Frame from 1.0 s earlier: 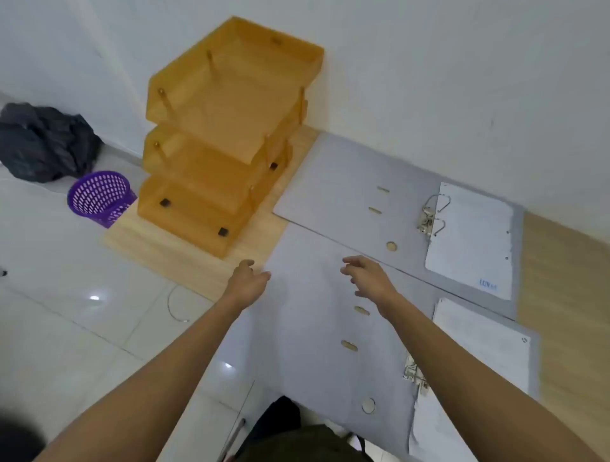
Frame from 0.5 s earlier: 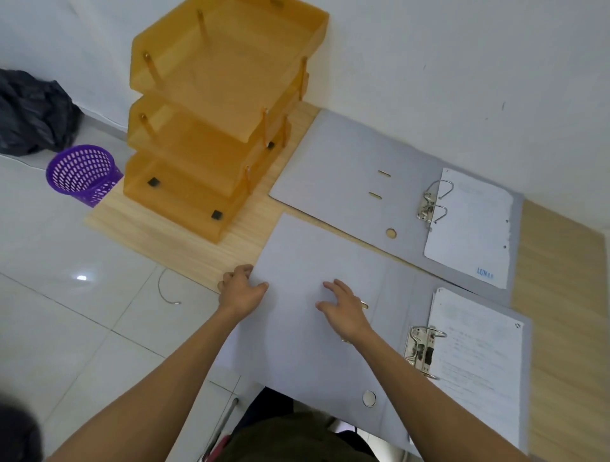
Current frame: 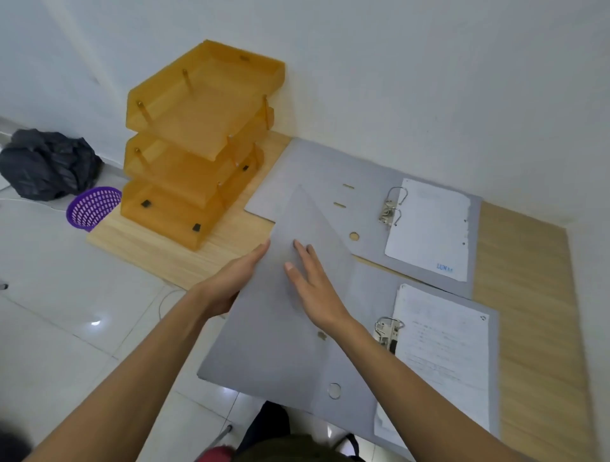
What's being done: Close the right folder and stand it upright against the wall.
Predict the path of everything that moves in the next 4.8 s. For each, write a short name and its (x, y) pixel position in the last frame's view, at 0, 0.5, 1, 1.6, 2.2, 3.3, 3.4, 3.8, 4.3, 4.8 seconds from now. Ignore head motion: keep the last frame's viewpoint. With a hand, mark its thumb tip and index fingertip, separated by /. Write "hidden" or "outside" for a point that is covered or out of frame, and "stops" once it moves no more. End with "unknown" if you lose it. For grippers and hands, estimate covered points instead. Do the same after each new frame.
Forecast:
grey lever arch folder: (357, 333) (421, 374) (427, 368) (420, 368) (485, 366) outside outside outside outside (608, 257)
left hand: (273, 241)/(292, 255) (412, 305)/(402, 278) (396, 364)/(372, 313) (401, 359)/(382, 348) (536, 368)/(527, 371) outside outside outside outside (556, 288)/(561, 250)
right hand: (286, 260)/(295, 238) (424, 288)/(449, 253) (471, 365)/(507, 337) (441, 396)/(450, 370) (539, 351)/(540, 342) outside outside outside outside (588, 299)/(587, 296)

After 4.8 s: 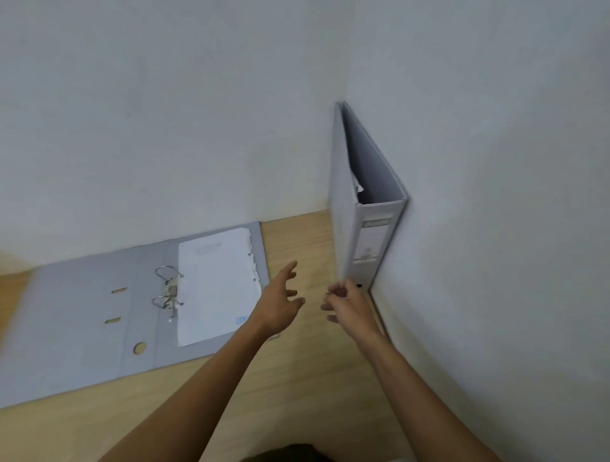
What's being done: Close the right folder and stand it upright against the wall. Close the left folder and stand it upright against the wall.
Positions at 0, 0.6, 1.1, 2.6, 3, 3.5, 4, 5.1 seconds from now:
grey lever arch folder with blue-stamped paper: (138, 305) (138, 305) (155, 313) (138, 328) (205, 324) (214, 325) (220, 331) (301, 245)
left hand: (304, 300)/(295, 259) (109, 370)/(106, 345) (64, 407)/(68, 371) (59, 332)/(65, 302) (132, 357)/(118, 336) (151, 371)/(127, 345) (126, 343)/(161, 354) (289, 325)/(272, 265)
right hand: (327, 295)/(327, 292) (152, 354)/(153, 346) (83, 372)/(87, 362) (29, 304)/(56, 293) (216, 318)/(225, 302) (189, 364)/(191, 331) (186, 335)/(209, 315) (283, 317)/(291, 271)

